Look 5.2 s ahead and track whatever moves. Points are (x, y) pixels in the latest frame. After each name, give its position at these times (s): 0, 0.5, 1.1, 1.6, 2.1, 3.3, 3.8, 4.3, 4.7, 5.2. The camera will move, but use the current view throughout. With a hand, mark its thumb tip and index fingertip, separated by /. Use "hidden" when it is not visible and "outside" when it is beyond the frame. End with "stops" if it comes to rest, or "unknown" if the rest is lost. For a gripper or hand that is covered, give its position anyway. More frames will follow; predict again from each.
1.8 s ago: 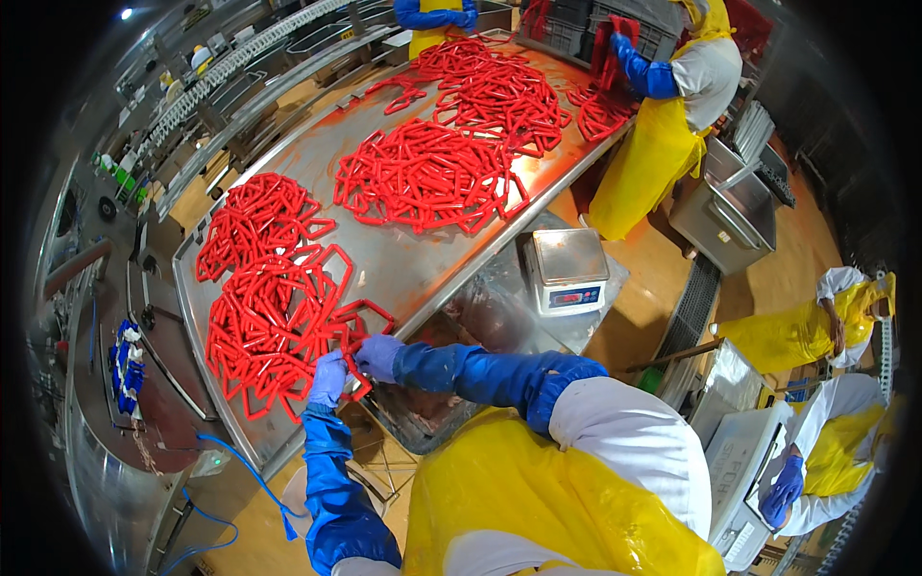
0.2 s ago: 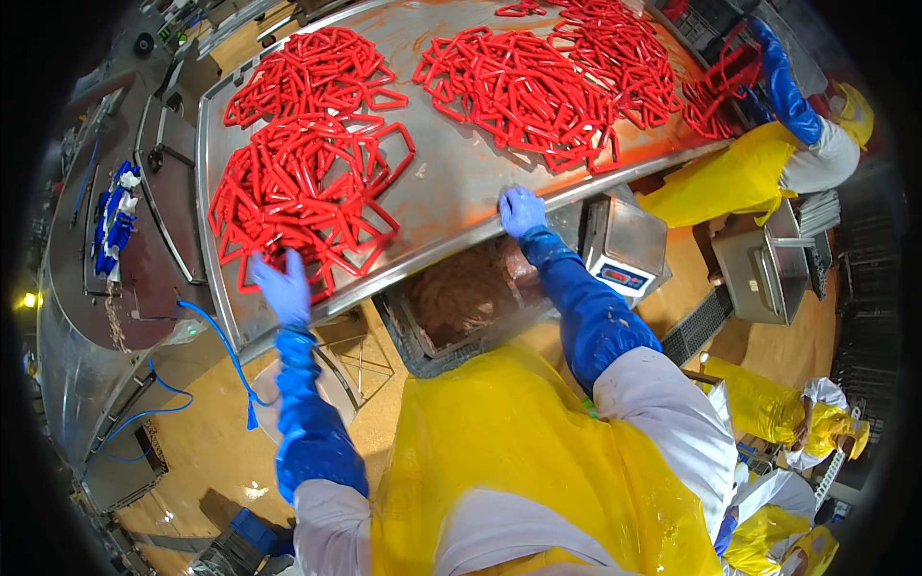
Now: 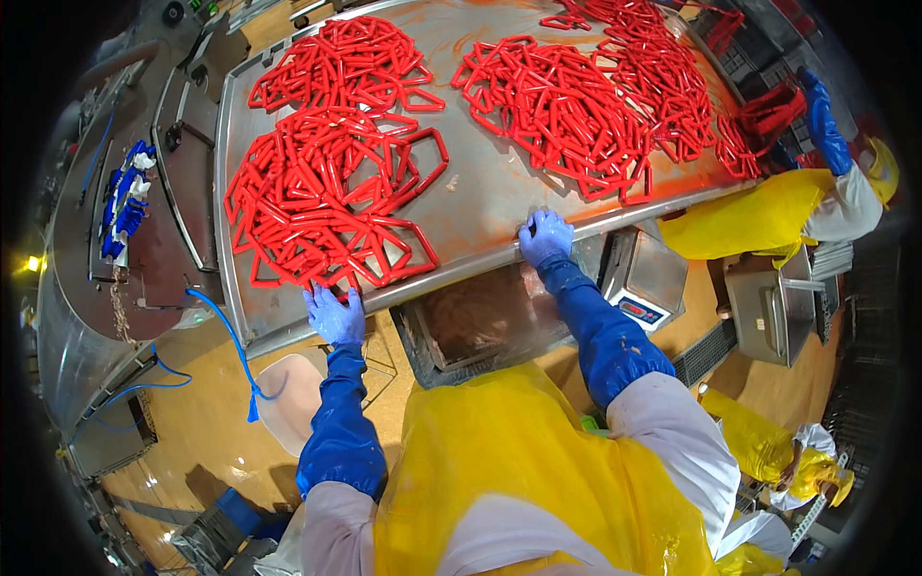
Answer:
pile of red sausage links: (320, 199) (320, 199) (320, 199) (320, 199) (320, 199) (331, 162) (353, 185) (353, 185) (333, 180) (316, 188)
pile of red sausage links: (343, 69) (343, 69) (341, 64) (354, 67) (451, 38) (484, 55) (479, 48) (473, 47) (473, 23) (473, 23)
left hand: (352, 292)/(318, 284) (348, 291)/(320, 291) (287, 90)/(260, 99) (332, 69)/(301, 63) (456, 37)/(429, 15) outside (466, 95)/(468, 59) (455, 45)/(434, 28) (307, 137)/(282, 106) (313, 228)/(252, 218)
right hand: (525, 228)/(535, 223) (522, 223)/(532, 221) (546, 218)/(556, 222) (545, 227)/(554, 227) (548, 223)/(556, 222) (551, 225)/(558, 227) (551, 222)/(558, 223) (549, 222)/(556, 224) (551, 218)/(559, 223) (370, 251)/(388, 187)

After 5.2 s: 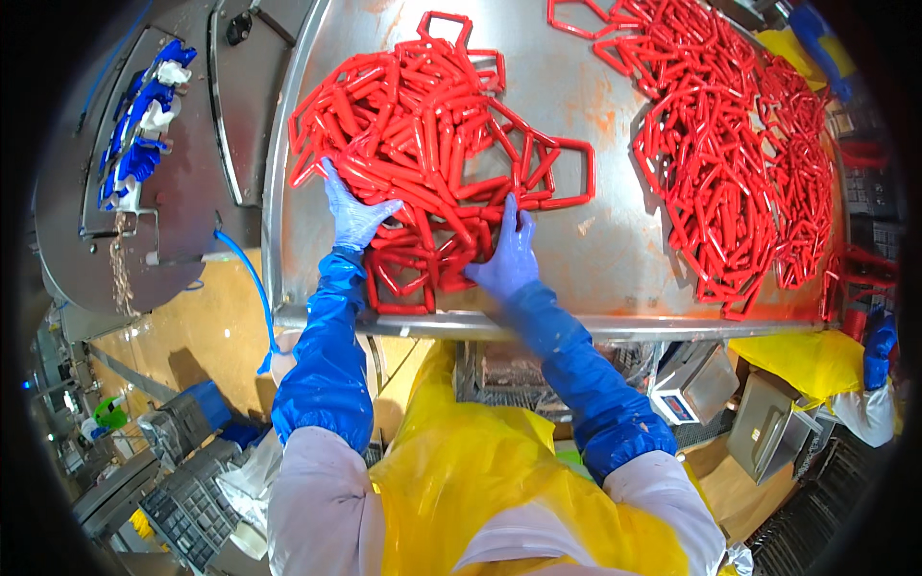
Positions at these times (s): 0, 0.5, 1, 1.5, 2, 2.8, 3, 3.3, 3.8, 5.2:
pile of red sausage links: (421, 151) (435, 71) (462, 38) (404, 60) stops
left hand: (402, 203)/(325, 161) (433, 106)/(362, 71) (436, 28)/(386, 6) (459, 216)/(442, 162) (508, 383)/(496, 351) (249, 260)/(255, 257) (242, 236)/(247, 236) (329, 352)/(334, 346) (419, 573)/(441, 555) (452, 434)/(455, 431)
right hand: (466, 265)/(516, 198) (496, 134)/(524, 72) (516, 62)/(546, 24) (509, 156)/(510, 141) (578, 418)/(586, 402) (556, 404)/(562, 401) (539, 414)/(547, 411) (517, 385)/(531, 392) (435, 514)/(421, 489) (607, 294)/(614, 289)

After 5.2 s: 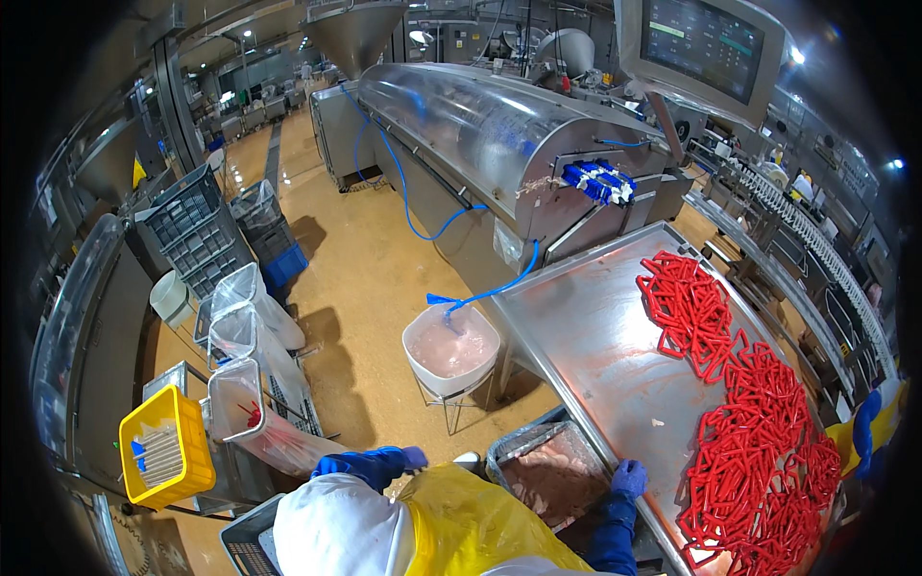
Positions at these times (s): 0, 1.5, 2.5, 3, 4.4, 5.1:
long chain of red sausage links: hidden (636, 312) (611, 296) (619, 309) (632, 325) (639, 320)
left hand: (432, 464)/(431, 469) (480, 358)/(483, 360) (531, 283)/(533, 279) (587, 397)/(593, 396) (583, 393)/(591, 380) (604, 456)/(605, 460)
right hand: (627, 463)/(630, 468) (627, 431)/(633, 432) (629, 381)/(626, 385) (698, 489)/(691, 495) (653, 513)/(644, 510) (619, 451)/(613, 451)

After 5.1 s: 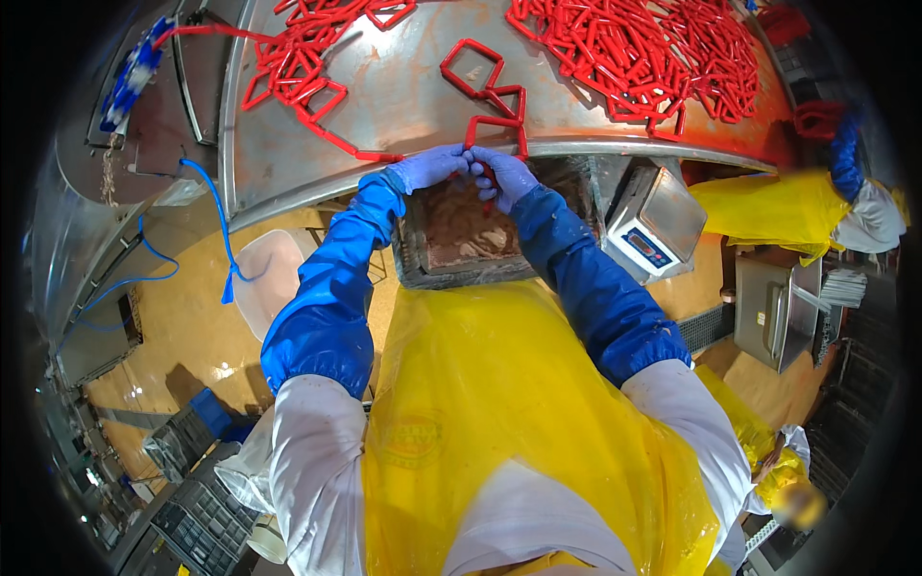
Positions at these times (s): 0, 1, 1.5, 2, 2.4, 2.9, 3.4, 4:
long chain of red sausage links: (300, 65) (336, 28) (320, 36) (297, 43) (274, 57) (292, 51) (289, 54) (311, 56)
left hand: (473, 166)/(479, 165) (467, 127)/(467, 126) (404, 104)/(408, 119) (449, 124)/(459, 129) (450, 169)/(457, 159) (451, 162)/(454, 155) (433, 88)/(419, 71) (276, 144)/(263, 147)
right hand: (477, 149)/(473, 158) (466, 147)/(468, 137) (475, 208)/(473, 197) (448, 143)/(451, 141) (450, 160)/(448, 156) (463, 148)/(462, 149) (479, 86)/(470, 97) (467, 91)/(483, 60)

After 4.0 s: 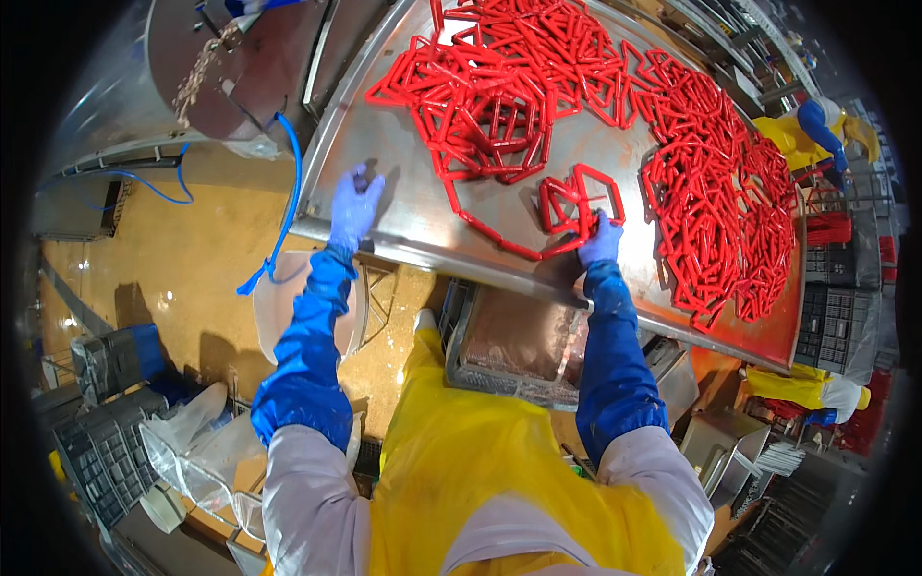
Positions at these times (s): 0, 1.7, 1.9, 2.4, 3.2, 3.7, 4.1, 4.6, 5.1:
left hand: (385, 179)/(365, 169) (470, 478)/(479, 448) (411, 401)/(398, 395) (366, 343)/(338, 318) (368, 341)/(338, 317) (373, 343)/(342, 324) (384, 351)/(374, 342) (418, 399)/(415, 399) (418, 394)/(414, 393)
right hand: (574, 230)/(600, 209) (543, 455)/(526, 438) (558, 390)/(558, 383) (585, 297)/(598, 280) stops

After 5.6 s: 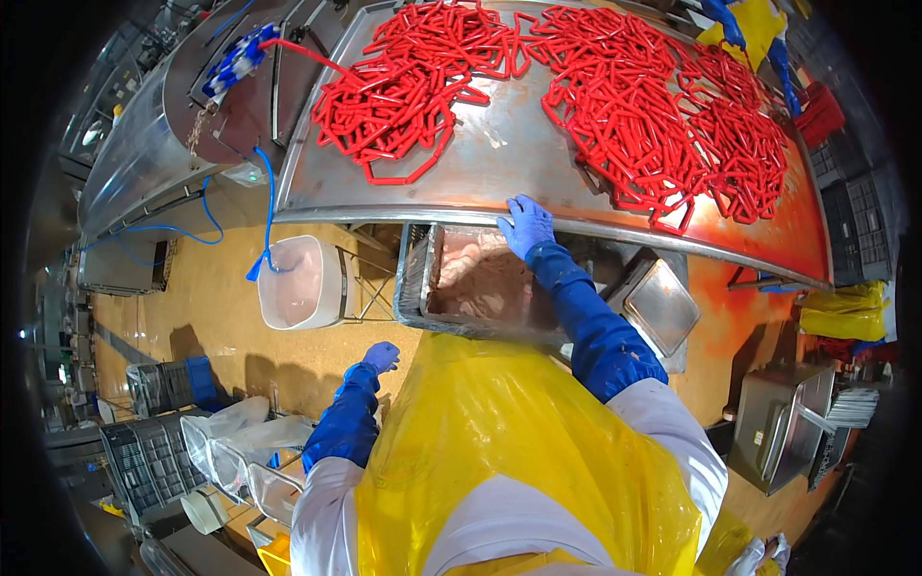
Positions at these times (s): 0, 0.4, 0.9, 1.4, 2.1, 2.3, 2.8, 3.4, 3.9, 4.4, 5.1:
long chain of red sausage links: (386, 111) (386, 111) (386, 111) (386, 111) (386, 111) (386, 111) (386, 111) (386, 111) (386, 111) (404, 111) (410, 114)
left hand: (398, 349)/(399, 353) (399, 349)/(400, 351) (401, 348)/(401, 348) (400, 350)/(401, 350) (383, 308)/(389, 308) (384, 280)/(391, 280) (360, 188)/(363, 189) (348, 173)/(345, 162) (319, 130)/(308, 113) (324, 124)/(310, 106) (370, 122)/(353, 112)

